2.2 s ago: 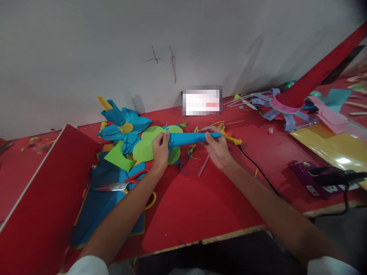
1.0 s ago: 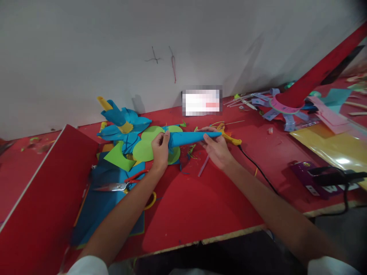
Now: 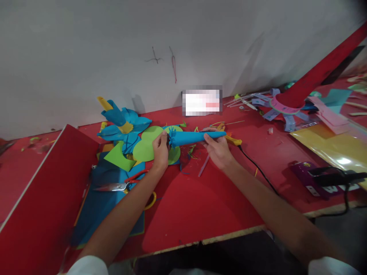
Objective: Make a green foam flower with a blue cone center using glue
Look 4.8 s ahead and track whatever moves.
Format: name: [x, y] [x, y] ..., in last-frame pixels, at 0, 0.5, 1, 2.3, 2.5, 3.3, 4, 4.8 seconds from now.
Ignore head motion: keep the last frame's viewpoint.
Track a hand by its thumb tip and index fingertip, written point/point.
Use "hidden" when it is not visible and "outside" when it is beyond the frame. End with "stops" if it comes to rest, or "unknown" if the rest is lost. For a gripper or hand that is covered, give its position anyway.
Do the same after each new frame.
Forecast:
blue cone with fringed base: [193, 137] [192, 138] [192, 137] [199, 133] [201, 133] [197, 135] [198, 136] [198, 138]
left hand: [166, 130]/[165, 143] [166, 131]/[167, 142] [160, 130]/[166, 142] [173, 133]/[173, 138] [177, 134]/[174, 137] [172, 135]/[172, 138] [172, 134]/[172, 138] [174, 138]/[173, 141]

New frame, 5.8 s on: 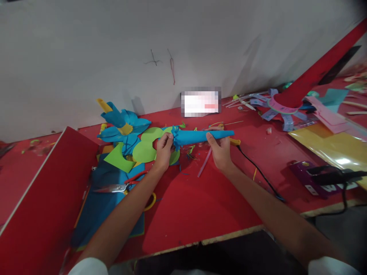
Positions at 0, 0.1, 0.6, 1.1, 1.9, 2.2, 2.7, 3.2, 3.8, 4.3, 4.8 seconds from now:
left hand: [175, 134]/[170, 143] [174, 134]/[170, 142] [173, 134]/[171, 139] [174, 134]/[171, 142] [176, 135]/[172, 141] [178, 135]/[174, 142] [178, 136]/[174, 142] [178, 136]/[174, 142] [183, 139]/[177, 143] stops
right hand: [207, 133]/[209, 131] [207, 133]/[210, 131] [208, 133]/[209, 131] [206, 134]/[208, 131] [208, 132]/[209, 131] [208, 132]/[210, 131] [208, 132]/[210, 130] [208, 131]/[210, 130] [203, 135]/[204, 136] stops

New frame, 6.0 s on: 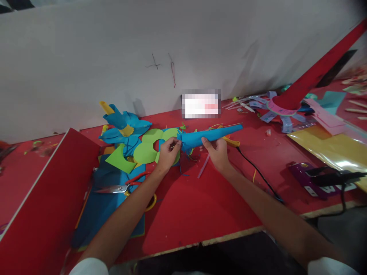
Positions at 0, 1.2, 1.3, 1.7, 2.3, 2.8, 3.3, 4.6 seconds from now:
left hand: [184, 142]/[179, 147] [183, 142]/[177, 147] [182, 142]/[177, 146] [177, 144]/[172, 145] [177, 145]/[172, 146] [185, 141]/[177, 143] [182, 139]/[174, 146] [183, 141]/[178, 146]

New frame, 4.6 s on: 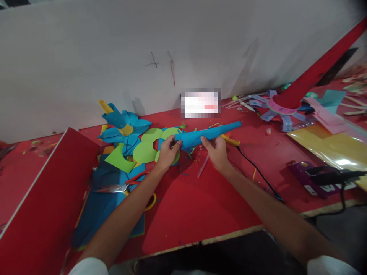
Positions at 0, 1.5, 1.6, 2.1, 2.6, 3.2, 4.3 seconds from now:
left hand: [183, 141]/[177, 145] [183, 141]/[176, 146] [183, 141]/[176, 146] [178, 137]/[177, 141] [184, 141]/[177, 147] [189, 145]/[181, 152] [179, 142]/[180, 141]
right hand: [201, 136]/[203, 138] [202, 135]/[204, 138] [202, 136]/[203, 138] [205, 134]/[206, 137] [201, 137]/[203, 137] [194, 142]/[196, 139] [200, 139]/[203, 129]

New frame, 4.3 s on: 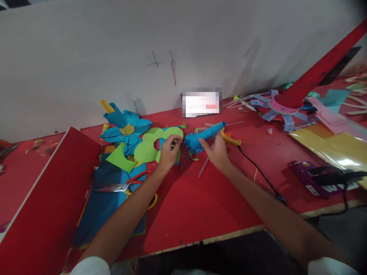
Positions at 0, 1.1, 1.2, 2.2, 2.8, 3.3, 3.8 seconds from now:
blue cone with fringed base: [202, 137] [194, 129] [194, 131] [200, 122] stops
green four-petal flower cutout: [159, 144] [159, 144] [159, 144] [156, 143] [177, 149] [168, 148] [176, 154]
blue sheet scrap: [162, 143] [162, 143] [162, 143] hidden [184, 159] [183, 156] [135, 138]
left hand: [180, 141]/[181, 140] [185, 149]/[193, 145] [183, 147]/[191, 145] [158, 155]/[161, 141] [162, 159]/[166, 145] [154, 153]/[159, 146] [140, 144]/[132, 141]
right hand: [201, 139]/[204, 129] [195, 146]/[200, 127] [197, 146]/[202, 127] [195, 148]/[188, 141] [191, 148]/[190, 148] [190, 150]/[187, 150] [197, 149]/[194, 150]

